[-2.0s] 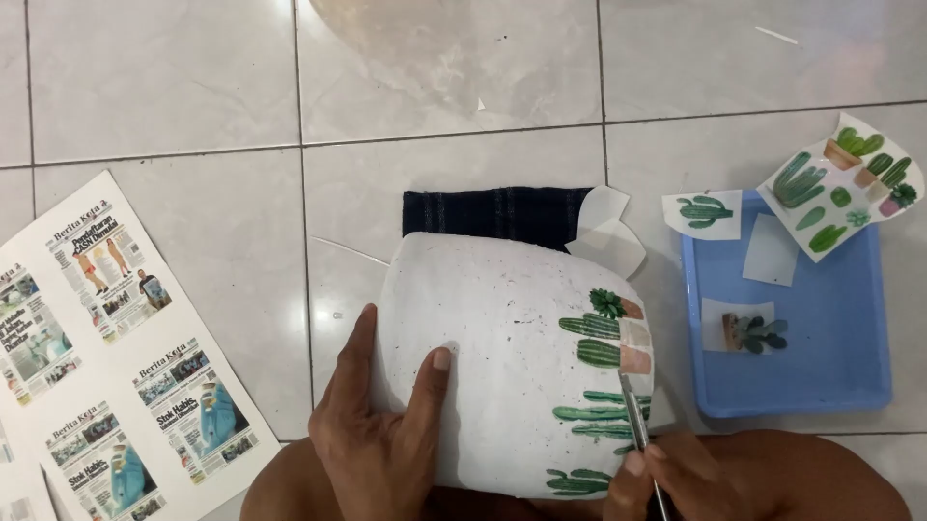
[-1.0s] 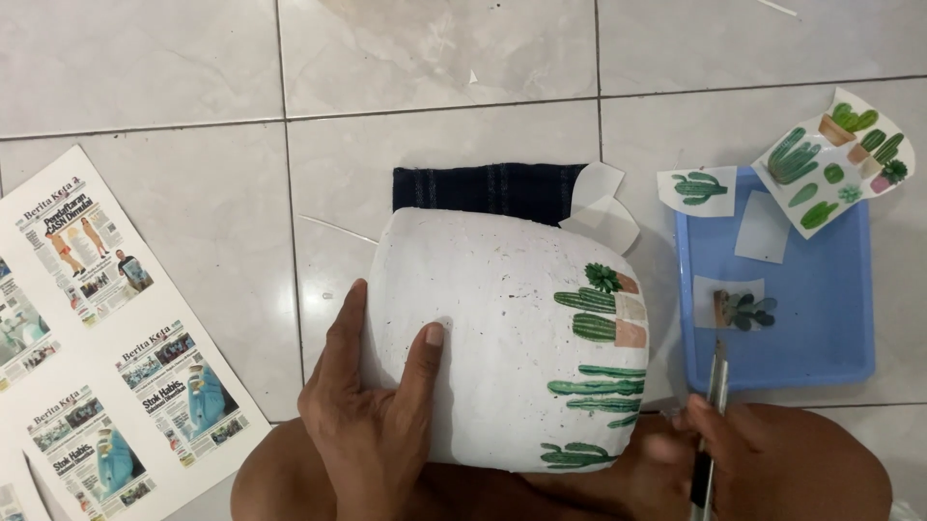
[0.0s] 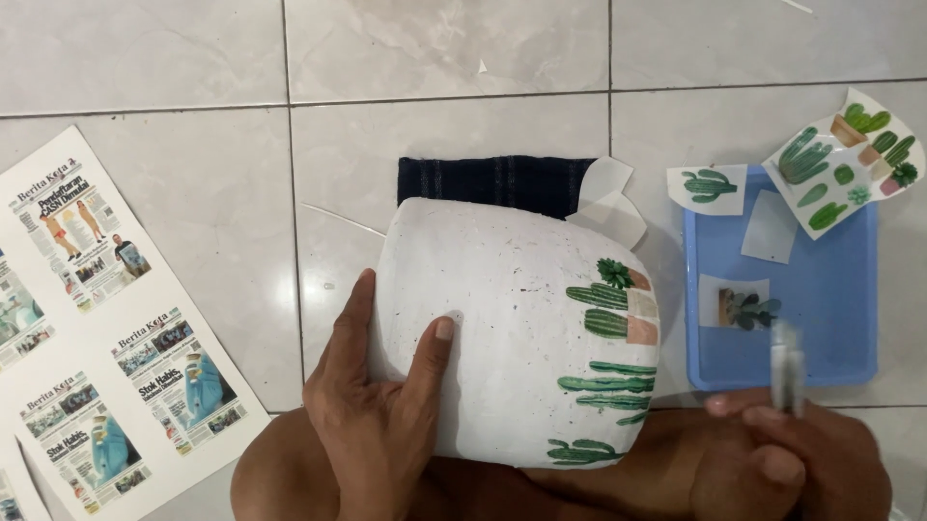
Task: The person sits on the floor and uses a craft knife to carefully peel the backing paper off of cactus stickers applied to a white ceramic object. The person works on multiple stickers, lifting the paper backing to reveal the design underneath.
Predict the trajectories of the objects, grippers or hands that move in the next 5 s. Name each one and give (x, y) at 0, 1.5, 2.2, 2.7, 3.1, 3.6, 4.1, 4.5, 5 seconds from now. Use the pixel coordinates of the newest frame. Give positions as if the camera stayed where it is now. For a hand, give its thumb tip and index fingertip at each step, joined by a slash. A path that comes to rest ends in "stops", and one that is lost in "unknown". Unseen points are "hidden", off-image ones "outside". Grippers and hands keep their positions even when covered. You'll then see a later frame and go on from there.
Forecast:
silver craft knife: (786, 382) (651, 427) (645, 431) (649, 436) (804, 421) (769, 375) (762, 372) (761, 371) (753, 369)
right hand: (791, 461)/(754, 416) (626, 445)/(640, 433) (620, 439)/(630, 443) (633, 440)/(659, 432) (769, 426)/(781, 407) (737, 370)/(729, 367) (721, 362)/(714, 367) stops

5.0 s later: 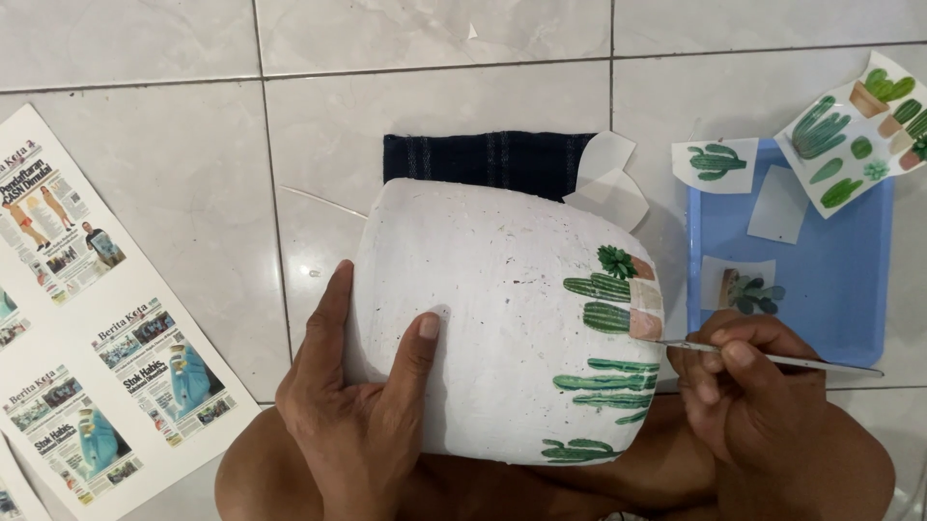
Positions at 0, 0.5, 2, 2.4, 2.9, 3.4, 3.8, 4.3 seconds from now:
white ceramic pot with cactus decals: (504, 323) (503, 321) (503, 329) (503, 329) (502, 330) (502, 333) (502, 342) (504, 353)
silver craft knife: (760, 357) (754, 357) (757, 389) (749, 386) (754, 396) (779, 405) (780, 399) (753, 397)
right hand: (726, 348)/(723, 352) (729, 352)/(721, 352) (705, 370)/(695, 365) (698, 369)/(692, 363) (705, 373)/(698, 370) (737, 384)/(729, 378) (742, 382)/(740, 375) (693, 370)/(691, 359)

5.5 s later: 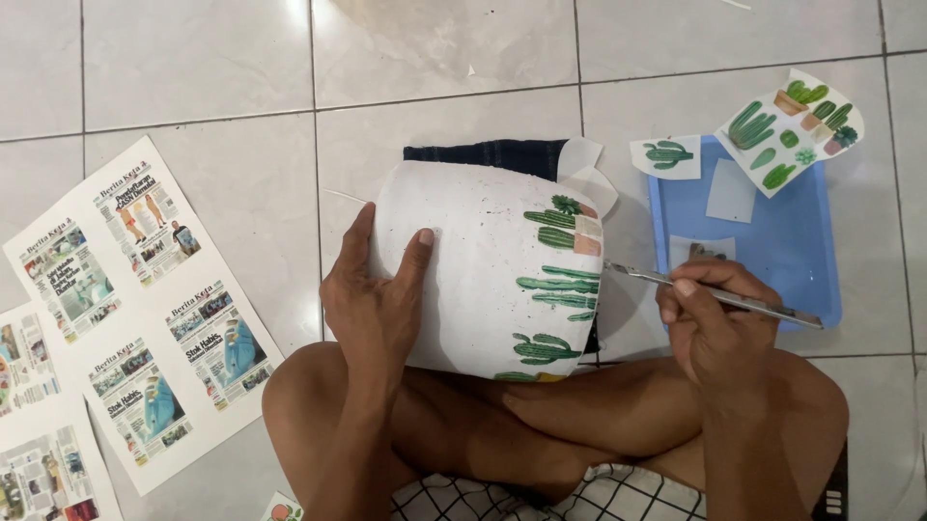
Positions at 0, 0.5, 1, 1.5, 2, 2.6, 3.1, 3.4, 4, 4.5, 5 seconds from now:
white ceramic pot with cactus decals: (485, 272) (488, 278) (486, 285) (493, 277) (508, 271) (510, 262) (495, 266) stops
silver craft knife: (714, 295) (740, 304) (726, 327) (735, 344) (680, 413) (698, 366) (670, 371) (664, 378) stops
left hand: (423, 233)/(370, 208) (432, 241)/(378, 226) (428, 231)/(403, 252) (437, 231)/(413, 242) (472, 230)/(387, 130) (603, 290)/(548, 142) (576, 307)/(526, 168) (575, 310)/(528, 171) stops
right hand: (681, 280)/(679, 280) (714, 273)/(708, 262) (697, 300)/(701, 291) (713, 317)/(718, 304) (658, 383)/(671, 371) (674, 347)/(679, 337) (641, 359)/(653, 350) (634, 361)/(643, 354) stops

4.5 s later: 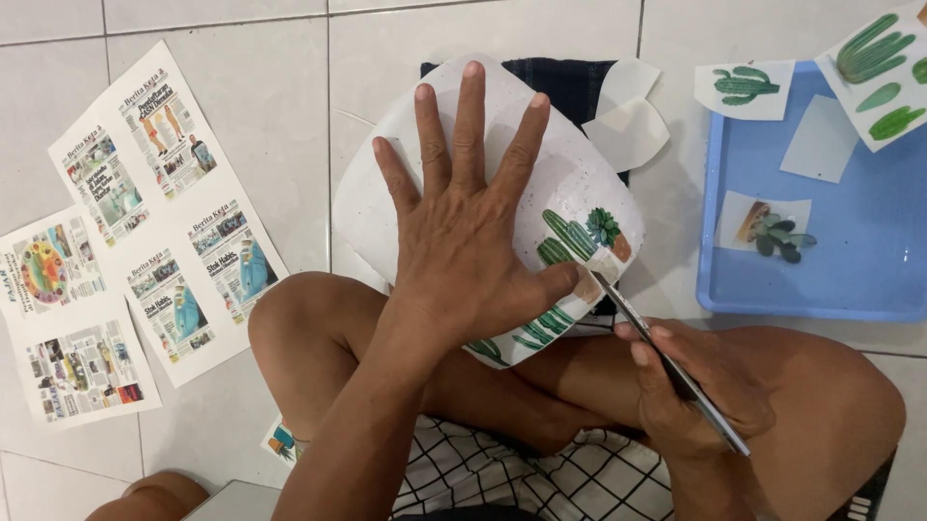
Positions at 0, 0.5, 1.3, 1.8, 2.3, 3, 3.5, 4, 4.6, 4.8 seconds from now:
white ceramic pot with cactus decals: (487, 211) (488, 211) (488, 210) (489, 211) (487, 210) (487, 211) (484, 214) (481, 217) (475, 229) (476, 228)
silver craft knife: (671, 363) (672, 363) (676, 367) (674, 374) (666, 382) (609, 384) (593, 389) (597, 387) (630, 351) (651, 361)
left hand: (585, 277)/(541, 96) (584, 277)/(541, 97) (587, 275)/(544, 97) (582, 273)/(544, 98) (584, 269)/(542, 98) (590, 258)/(553, 87) (586, 254)/(549, 86) (594, 254)/(542, 90) (593, 229)/(492, 90) (593, 227)/(496, 88)
right hand: (642, 338)/(654, 335) (643, 338)/(655, 331) (648, 342)/(659, 339) (646, 348)/(663, 344) (643, 355)/(656, 348) (599, 360)/(615, 361) (590, 357)/(604, 369) (591, 358)/(606, 367) (620, 321)/(629, 324) (635, 328)/(648, 329)

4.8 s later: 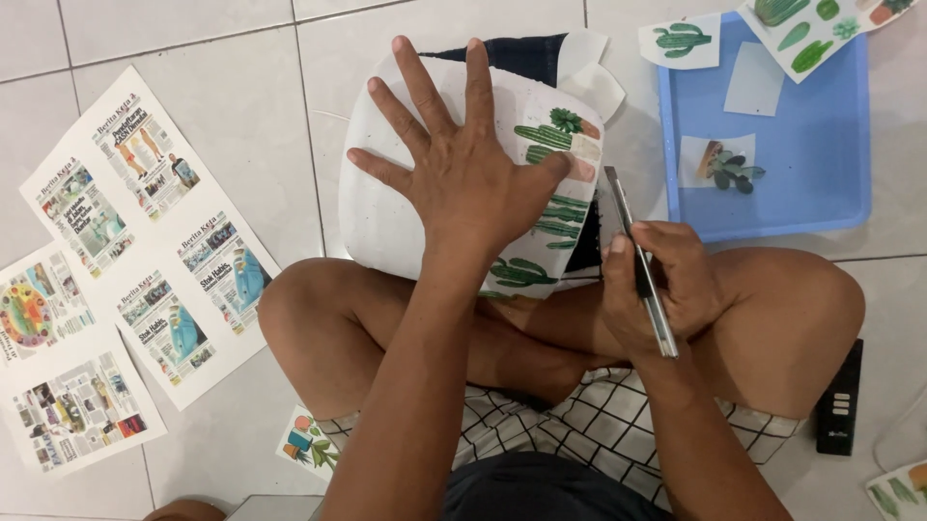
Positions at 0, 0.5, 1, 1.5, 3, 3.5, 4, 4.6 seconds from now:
silver craft knife: (640, 262) (637, 259) (635, 257) (633, 258) (584, 272) (602, 285) (644, 272) (661, 272)
right hand: (623, 237)/(633, 234) (618, 237)/(629, 233) (616, 234)/(628, 230) (614, 233)/(624, 228) (585, 243)/(588, 251) (590, 258)/(599, 253) (624, 250)/(634, 240) (639, 243)/(646, 238)

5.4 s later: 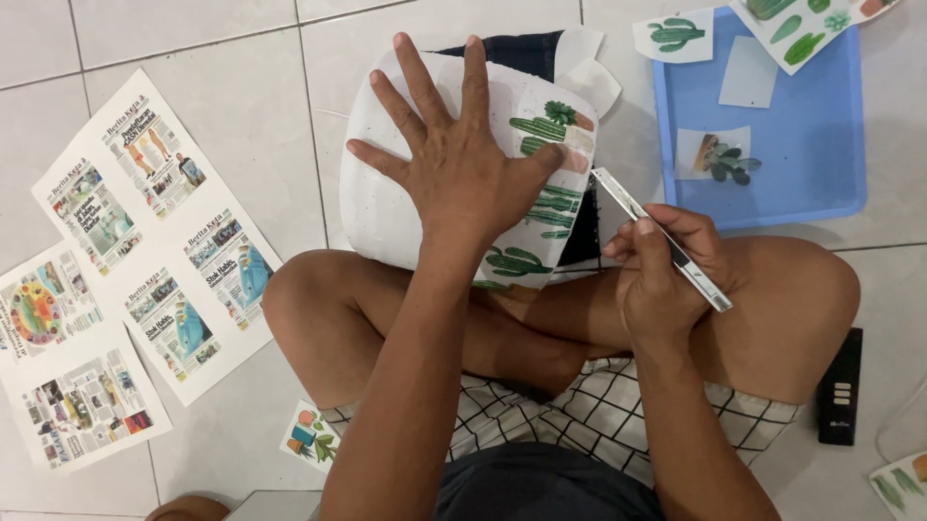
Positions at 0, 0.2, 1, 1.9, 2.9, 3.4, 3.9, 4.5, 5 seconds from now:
silver craft knife: (662, 239) (670, 239) (709, 240) (612, 328) (547, 317) (550, 313) (549, 312) (546, 313) (539, 314)
left hand: (567, 148)/(469, 37) (567, 149)/(469, 35) (421, 29)/(390, 66) (561, 143)/(485, 14) (491, 243)/(457, 82) (487, 235)/(459, 90) (489, 238)/(463, 90) (492, 235)/(468, 98) (491, 235)/(472, 111)
right hand: (646, 218)/(648, 212) (655, 220)/(657, 214) (695, 220)/(699, 211) (590, 315)/(605, 301) (525, 308)/(538, 298) (531, 305)/(542, 297) (530, 302)/(540, 294) (527, 302)/(537, 296) (525, 305)/(531, 299)

